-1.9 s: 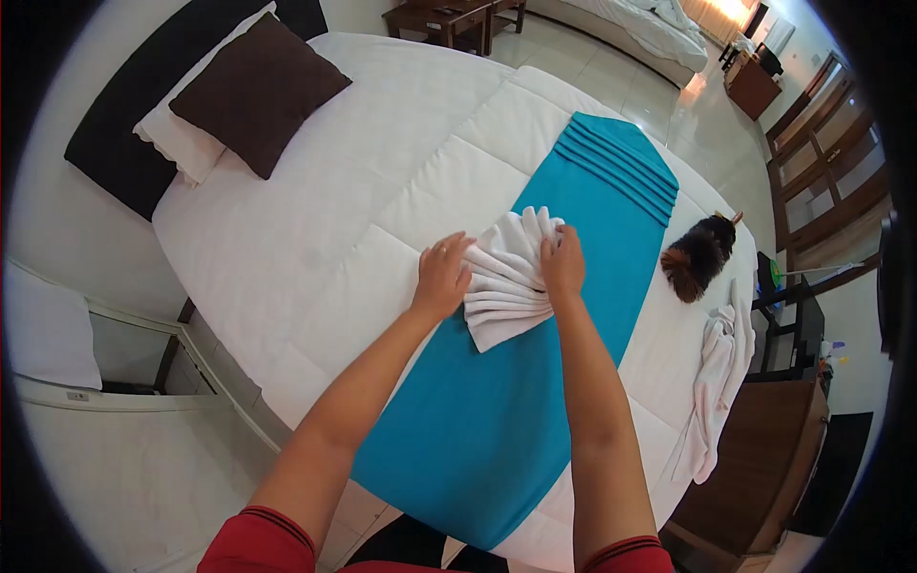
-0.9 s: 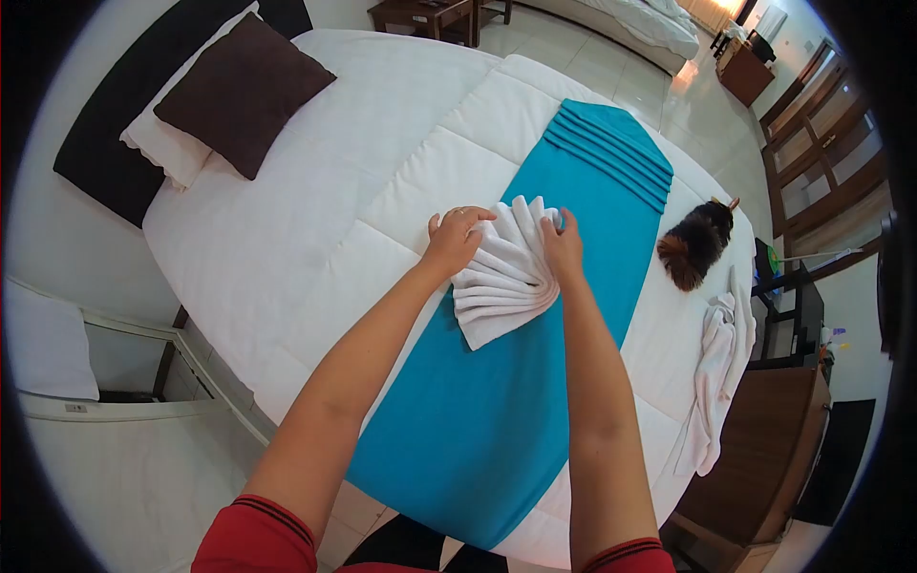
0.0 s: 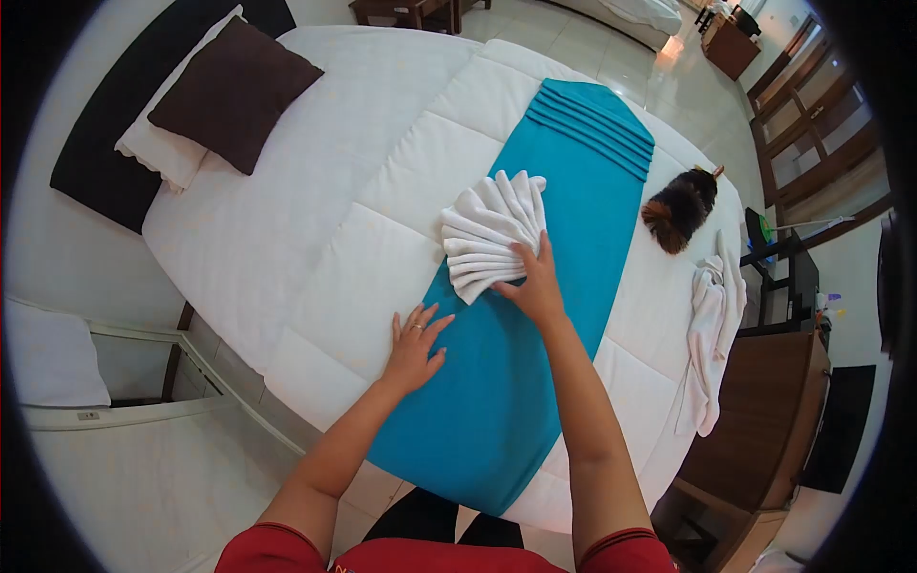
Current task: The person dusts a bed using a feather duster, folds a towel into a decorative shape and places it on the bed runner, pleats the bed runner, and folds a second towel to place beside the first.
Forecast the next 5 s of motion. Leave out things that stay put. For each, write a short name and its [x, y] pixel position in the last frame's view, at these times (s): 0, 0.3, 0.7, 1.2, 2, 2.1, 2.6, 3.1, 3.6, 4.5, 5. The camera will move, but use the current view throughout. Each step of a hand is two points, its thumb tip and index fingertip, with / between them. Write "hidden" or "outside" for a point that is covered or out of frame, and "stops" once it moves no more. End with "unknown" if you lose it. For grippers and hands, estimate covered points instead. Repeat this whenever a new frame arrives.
teal bed runner: [516, 315] [516, 315] [516, 315] [509, 327] [514, 398] [511, 388] [509, 332] [509, 333] [511, 320] [512, 329] [512, 332]
left hand: [441, 350]/[448, 318] [462, 326]/[461, 284] [418, 360]/[413, 324] [360, 437]/[360, 432] [320, 464]/[324, 459] [324, 451]/[331, 444] [364, 410]/[356, 399] [370, 401]/[371, 400] [400, 342]/[404, 340] [363, 436]/[368, 430] [359, 448]/[359, 445]
right hand: [497, 286]/[516, 245] [493, 265]/[519, 245] [516, 320]/[546, 286] [512, 497]/[531, 487] [539, 511]/[540, 505] [548, 498]/[549, 488] [537, 471]/[545, 469] [544, 470]/[547, 464] [573, 419]/[574, 410] [500, 487]/[513, 487] [503, 507]/[508, 511]

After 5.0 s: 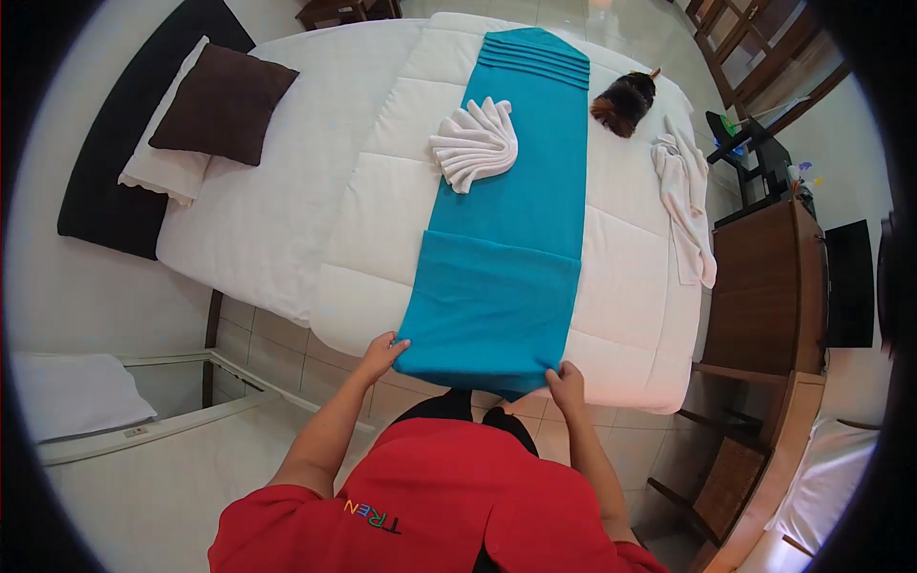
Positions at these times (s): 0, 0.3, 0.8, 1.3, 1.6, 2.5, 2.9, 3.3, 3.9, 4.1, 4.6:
left hand: [408, 342]/[408, 344] [414, 330]/[409, 329] [431, 236]/[423, 244] [426, 229]/[428, 230] [428, 237]/[429, 242] [429, 226]/[430, 230] [433, 222]/[432, 224] [430, 223]/[428, 221] [416, 279]/[411, 277] [416, 296]/[415, 297] [413, 299]/[414, 303]
right hand: [549, 370]/[555, 376] [556, 368]/[570, 367] [574, 275]/[581, 280] [584, 271]/[585, 275] [574, 272]/[577, 276] [572, 267]/[571, 272] [581, 258]/[583, 258] [583, 251]/[582, 256] [568, 311]/[576, 315] [566, 327]/[570, 330] [565, 337]/[567, 340]

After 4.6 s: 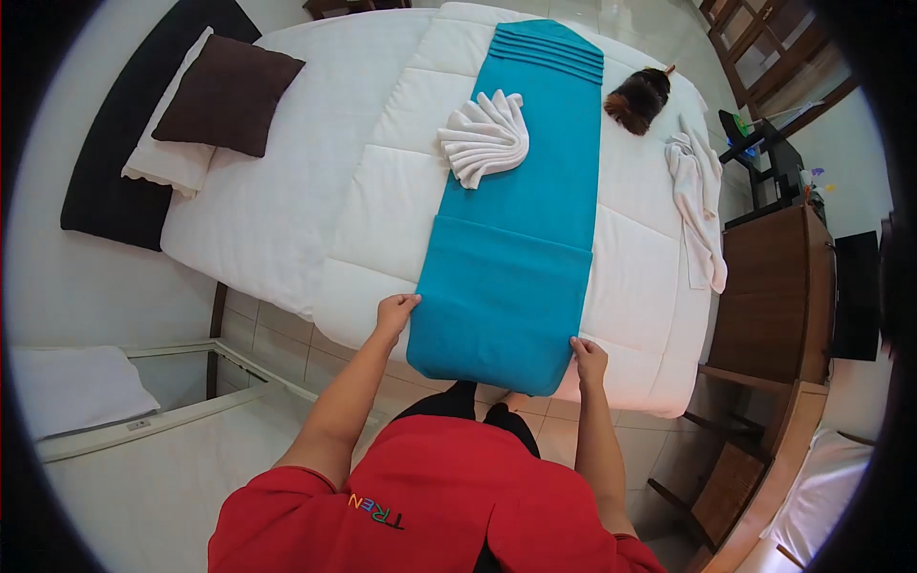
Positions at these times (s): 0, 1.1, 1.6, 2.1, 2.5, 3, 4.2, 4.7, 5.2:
left hand: [419, 297]/[419, 300] [431, 239]/[429, 240] [434, 248]/[427, 246] [498, 270]/[502, 245] unknown
right hand: [572, 339]/[574, 342] [588, 279]/[590, 281] [582, 290]/[585, 295] [529, 274]/[538, 251] [560, 280]/[582, 260] [574, 337]/[576, 338] [589, 305]/[587, 311] [590, 283]/[590, 290] [585, 284]/[586, 291]

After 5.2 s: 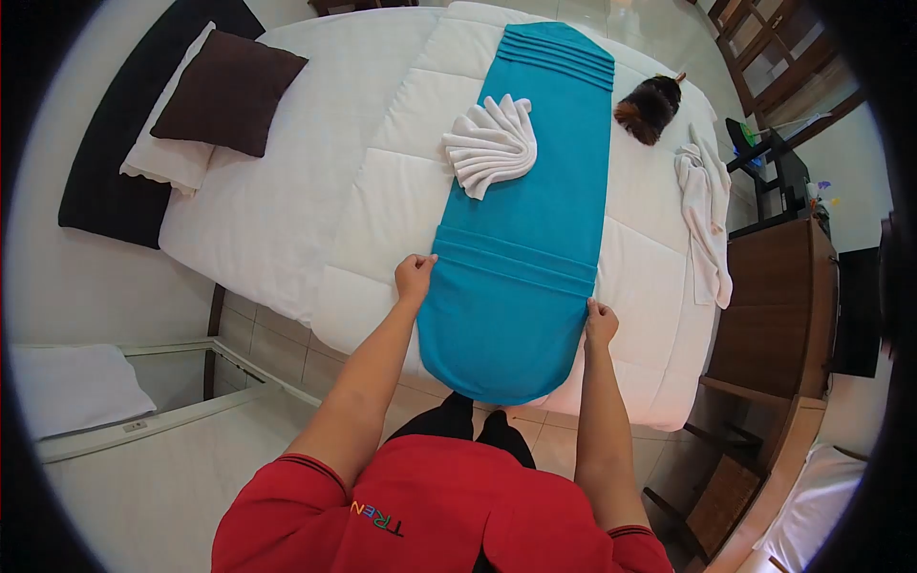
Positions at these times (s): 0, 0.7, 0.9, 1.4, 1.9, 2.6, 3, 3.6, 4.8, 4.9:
left hand: [436, 256]/[428, 265] [483, 271]/[485, 245] [433, 266]/[428, 241] [427, 305]/[420, 307] [426, 310]/[424, 312] [426, 288]/[422, 293] [431, 277]/[428, 277] [424, 279]/[413, 268] [426, 315]/[412, 315] [424, 312]/[412, 310]
right hand: [590, 299]/[590, 306] [530, 288]/[548, 263] [583, 309]/[605, 291] [575, 345]/[577, 346] [573, 350]/[573, 351] [587, 333]/[584, 335] [584, 321]/[583, 322] [585, 320]/[596, 313] [569, 353]/[571, 358] [570, 353]/[571, 359]

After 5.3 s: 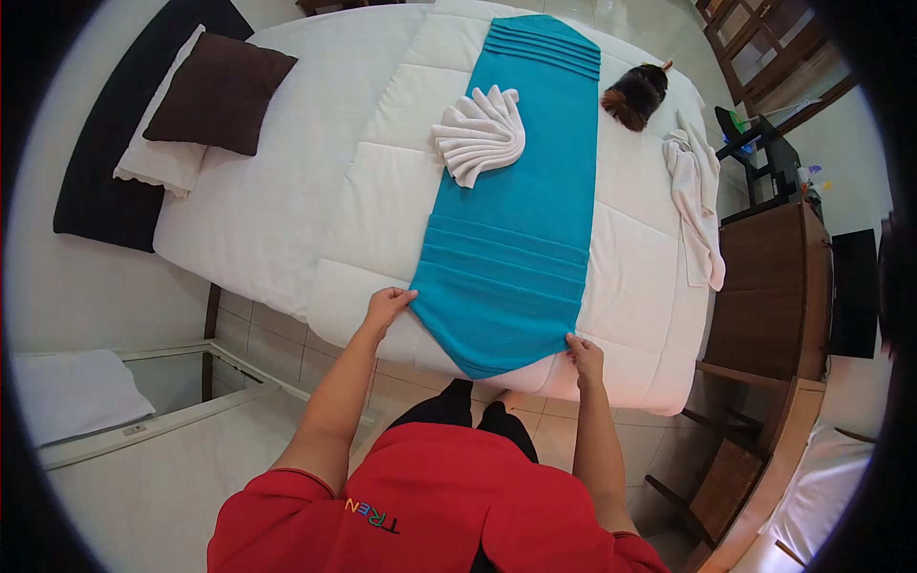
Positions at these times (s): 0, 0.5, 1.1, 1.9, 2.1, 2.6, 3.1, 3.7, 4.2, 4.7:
left hand: [415, 294]/[412, 298] [414, 275]/[408, 275] [406, 286]/[414, 281] [409, 277]/[403, 271] [417, 290]/[403, 272] [417, 298]/[415, 288] [411, 301]/[408, 297] [407, 333]/[403, 327] [400, 346]/[393, 339] [423, 292]/[412, 276]
right hand: [568, 334]/[566, 341] [575, 321]/[571, 330] [573, 323]/[571, 332] [575, 322]/[575, 328] [575, 324]/[580, 327] [570, 331]/[577, 322] [569, 337]/[572, 336] [559, 366]/[563, 366] [552, 382]/[559, 379] [563, 329]/[573, 322]

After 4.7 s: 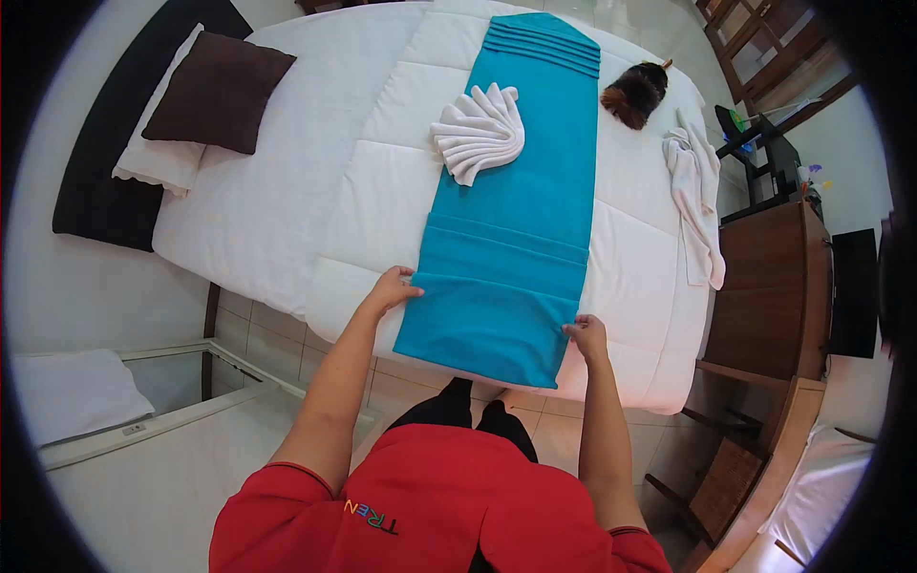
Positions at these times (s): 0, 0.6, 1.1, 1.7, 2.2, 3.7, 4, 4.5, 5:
left hand: [422, 290]/[411, 274] [420, 295]/[411, 297] [422, 260]/[418, 264] [423, 252]/[422, 256] [425, 245]/[424, 246] [420, 264]/[418, 268] [423, 257]/[420, 260] [423, 249]/[416, 241] [426, 246]/[421, 240]
right hand: [563, 327]/[573, 321] [566, 328]/[574, 334] [579, 296]/[582, 301] [579, 288]/[580, 292] [580, 282]/[582, 284] [584, 300]/[584, 305] [581, 298]/[582, 303] [580, 280]/[588, 273] [576, 287]/[582, 293]

